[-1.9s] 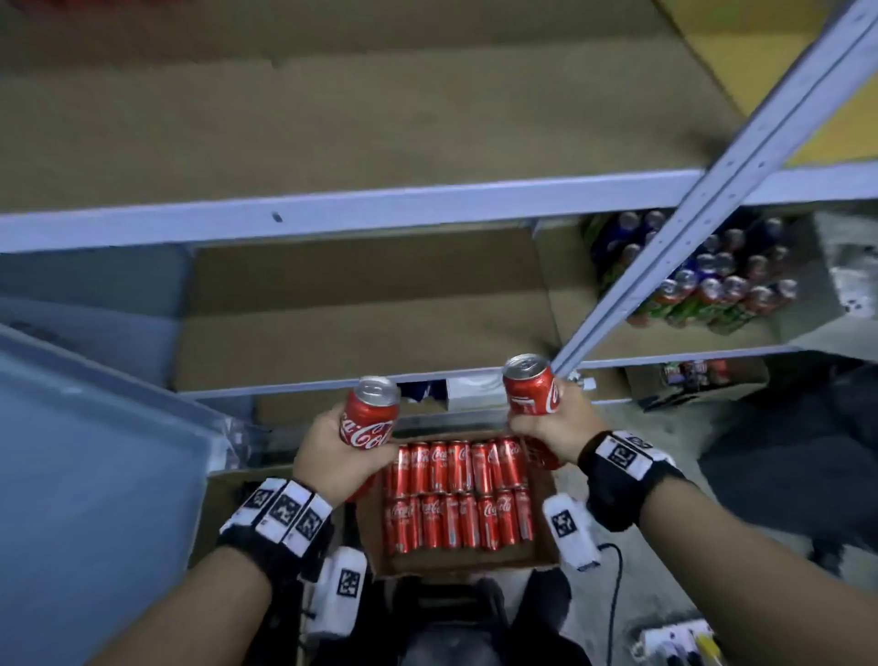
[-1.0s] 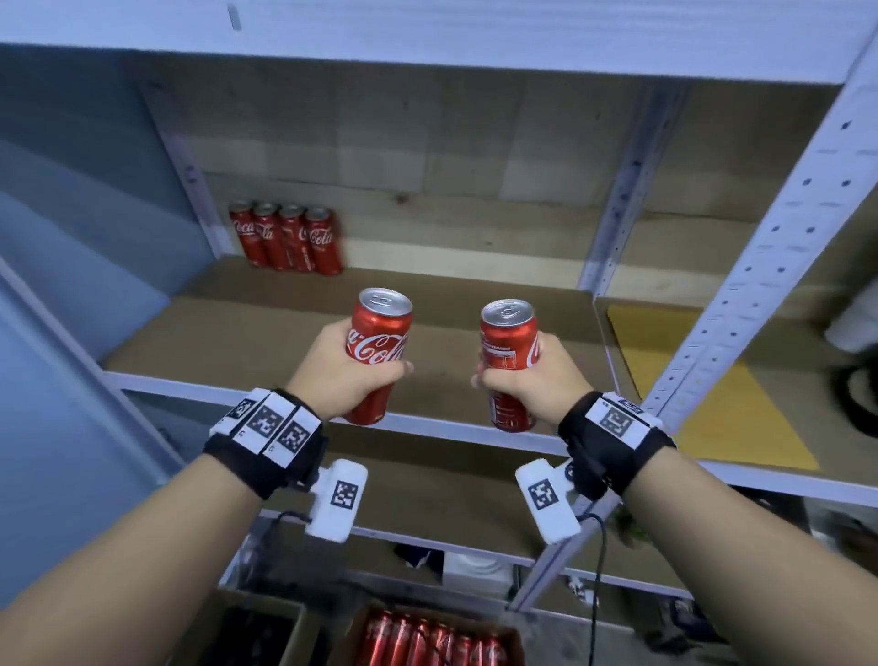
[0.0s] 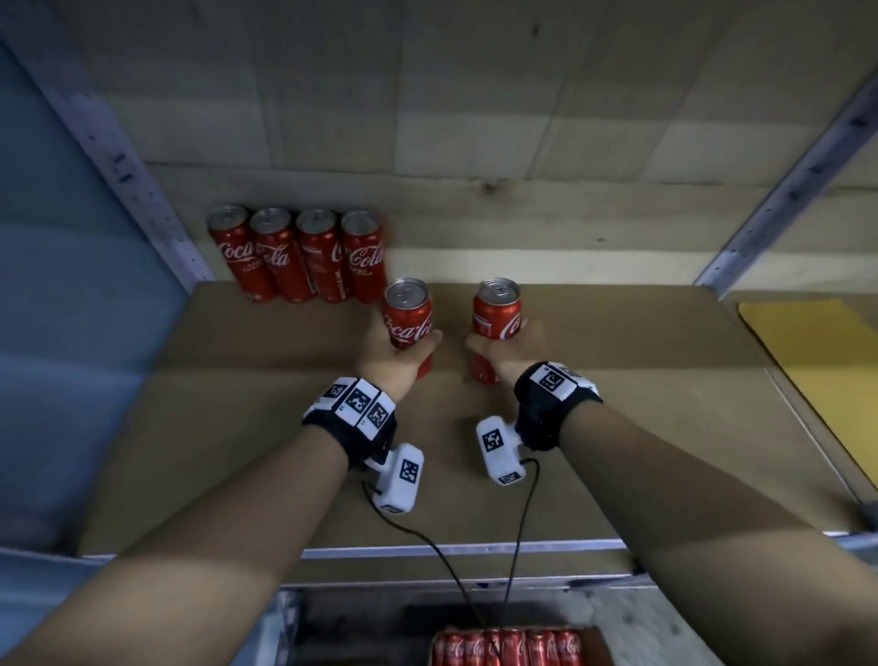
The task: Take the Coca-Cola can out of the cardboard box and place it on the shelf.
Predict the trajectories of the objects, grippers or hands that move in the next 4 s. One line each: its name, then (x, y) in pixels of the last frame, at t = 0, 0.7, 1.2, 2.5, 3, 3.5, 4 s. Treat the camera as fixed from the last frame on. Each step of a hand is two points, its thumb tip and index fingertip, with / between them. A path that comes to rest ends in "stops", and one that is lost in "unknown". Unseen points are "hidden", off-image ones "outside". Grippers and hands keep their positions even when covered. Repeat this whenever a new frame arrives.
red Coca-Cola can: (409, 324) (412, 330) (414, 289) (406, 261) (406, 261) (406, 261) hidden
red Coca-Cola can: (494, 327) (498, 336) (460, 291) (444, 260) (444, 260) (444, 260) hidden
left hand: (436, 334)/(405, 302) (420, 362)/(390, 325) (418, 319)/(390, 294) (386, 290)/(354, 277) (447, 455)/(414, 398) outside/(623, 637) outside
right hand: (466, 340)/(481, 337) (491, 365)/(520, 327) (449, 315)/(478, 289) (454, 293)/(472, 271) (576, 449)/(583, 384) outside/(808, 572) outside

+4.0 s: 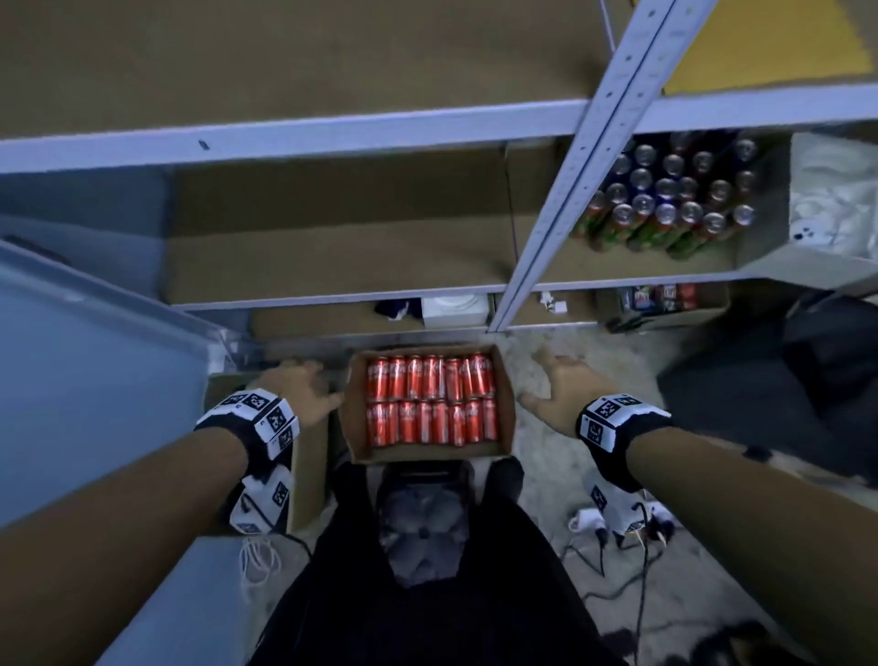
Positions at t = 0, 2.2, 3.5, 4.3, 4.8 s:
red Coca-Cola can: hidden (378, 418) (328, 341) outside outside
red Coca-Cola can: hidden (479, 373) (481, 319) outside outside
left hand: (345, 391)/(323, 373) (389, 418)/(372, 422) (350, 352)/(338, 333) outside outside
right hand: (516, 393)/(537, 352) (468, 383)/(489, 372) (461, 334)/(473, 320) outside outside

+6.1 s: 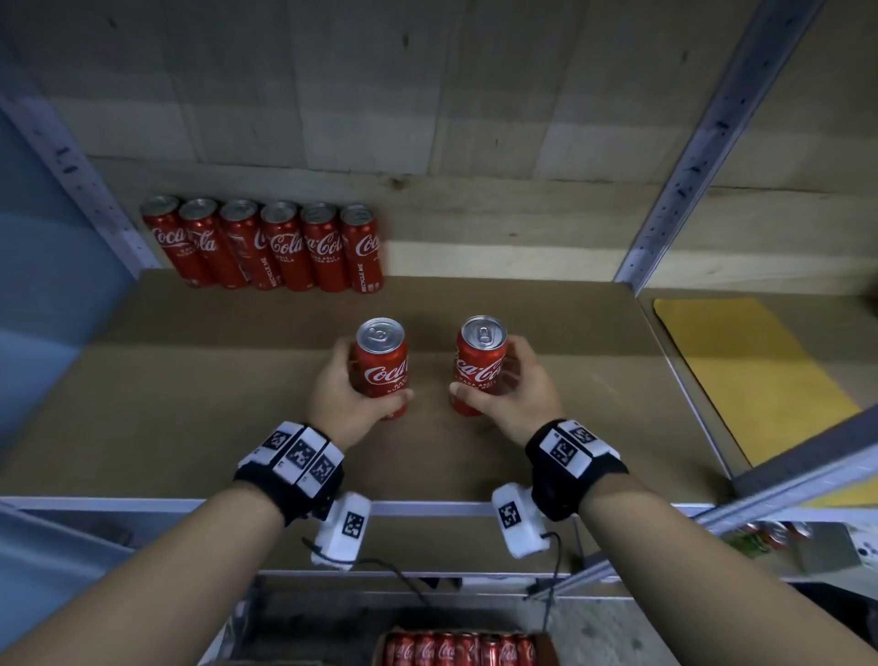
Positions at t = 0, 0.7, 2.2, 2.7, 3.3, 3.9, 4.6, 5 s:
red Coca-Cola can: (383, 365) (393, 339) (397, 248) (396, 244) (399, 253) (399, 253) hidden hidden
red Coca-Cola can: (479, 364) (467, 348) (432, 251) (432, 247) (435, 254) (435, 254) hidden hidden
left hand: (411, 397)/(374, 348) (405, 372)/(378, 333) (409, 278)/(331, 259) (418, 268)/(354, 271) (381, 323)/(348, 318) (468, 527)/(440, 464) outside outside
right hand: (448, 389)/(487, 342) (456, 370)/(482, 325) (419, 269)/(451, 246) (418, 267)/(451, 239) (466, 336)/(489, 325) (625, 549)/(621, 468) outside outside

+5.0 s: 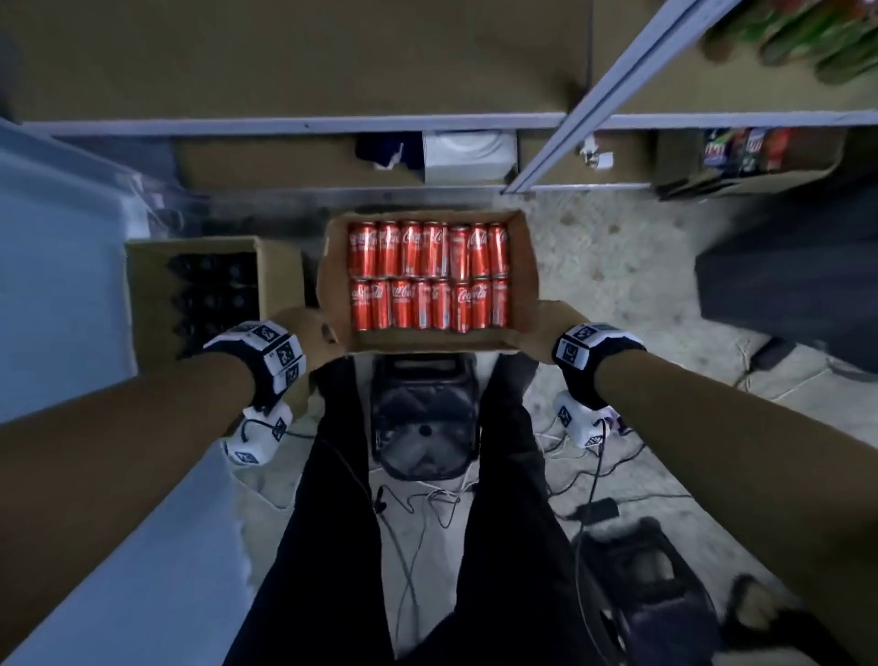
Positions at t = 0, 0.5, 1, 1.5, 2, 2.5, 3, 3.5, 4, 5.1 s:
red Coca-Cola can: (410, 249) (410, 249) (410, 249) (410, 249) (413, 241) (430, 248) (422, 271) (384, 241) (205, 122) hidden
red Coca-Cola can: (434, 249) (434, 249) (434, 249) (432, 248) (467, 254) (477, 257) (485, 265) (513, 252) (642, 170) hidden
left hand: (344, 348)/(330, 339) (388, 314)/(378, 304) (403, 265)/(390, 244) (411, 262)/(395, 234) (423, 257)/(404, 237) (438, 263)/(412, 239) (439, 283)/(424, 263) (420, 254)/(392, 216) (292, 175)/(246, 89) unknown
right hand: (486, 330)/(504, 314) (461, 311)/(470, 289) (433, 257)/(450, 239) (423, 255)/(443, 242) (455, 266)/(474, 251) (462, 268)/(473, 262) (468, 277)/(479, 268) (484, 261)/(496, 248) (571, 202)/(604, 175) unknown

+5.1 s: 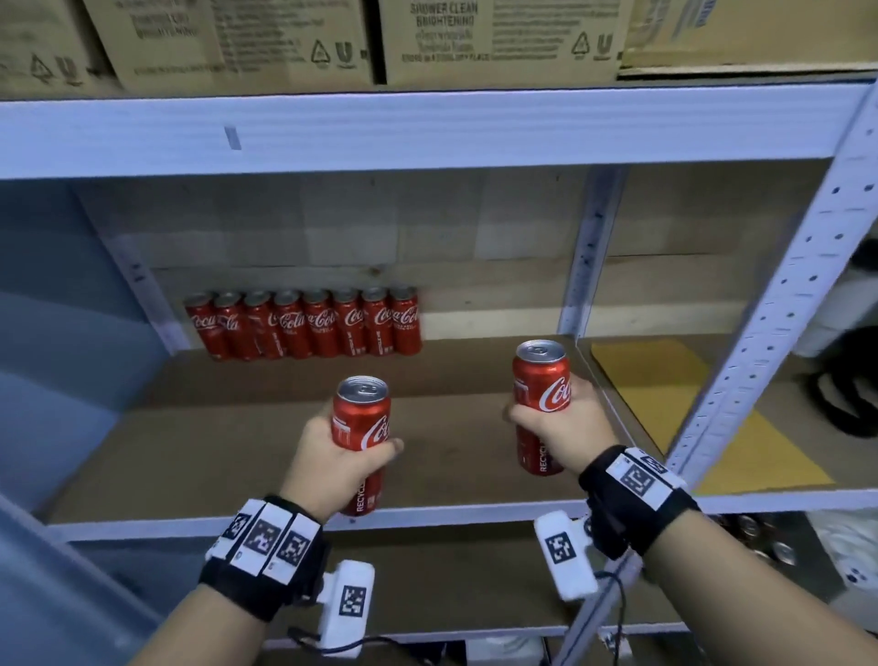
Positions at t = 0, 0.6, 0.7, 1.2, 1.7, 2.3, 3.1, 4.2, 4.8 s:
red Coca-Cola can: (359, 444) (388, 399) (412, 401) (443, 408) (448, 403) (454, 361) (436, 320) stops
red Coca-Cola can: (542, 406) (518, 387) (516, 391) (513, 406) (505, 403) (487, 365) (465, 324) (460, 316) (460, 316)
left hand: (401, 446)/(377, 423) (406, 407)/(393, 374) (430, 412)/(413, 378) (463, 424)/(443, 392) (452, 425)/(431, 393) (462, 374)/(444, 369) (448, 332)/(397, 328) (440, 351)/(403, 341) (381, 484)/(370, 436)
right hand: (504, 414)/(519, 396) (496, 385)/(509, 364) (496, 394)/(509, 370) (492, 420)/(506, 393) (503, 427)/(516, 392) (479, 378)/(493, 375) (459, 336)/(481, 318) (469, 343)/(489, 329) (502, 474)/(519, 443)

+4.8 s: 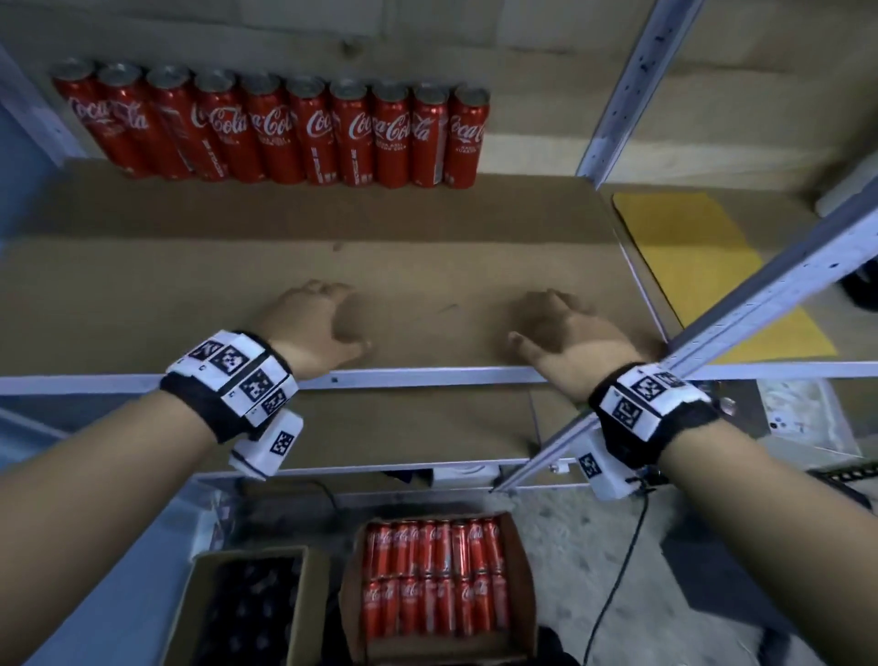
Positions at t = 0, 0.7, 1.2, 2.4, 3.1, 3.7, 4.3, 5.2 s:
red Coca-Cola can: (370, 552) (370, 552) (370, 552) (380, 543) (380, 544) (380, 542) (393, 571) (369, 528)
red Coca-Cola can: (386, 551) (386, 551) (386, 551) (386, 551) (407, 543) (451, 564) (480, 573) (574, 520)
left hand: (369, 342)/(351, 285) (458, 598)/(422, 533) (421, 647)/(408, 628) (395, 560)/(378, 542) (387, 549)/(374, 533) (396, 551)/(371, 540) (414, 577)/(405, 566) (408, 548)/(397, 533)
right hand: (514, 336)/(534, 302) (595, 532)/(586, 476) (528, 624)/(535, 596) (415, 559)/(427, 540) (399, 550)/(415, 535) (437, 572)/(446, 566) (463, 578)/(470, 570) (563, 541)/(573, 532)

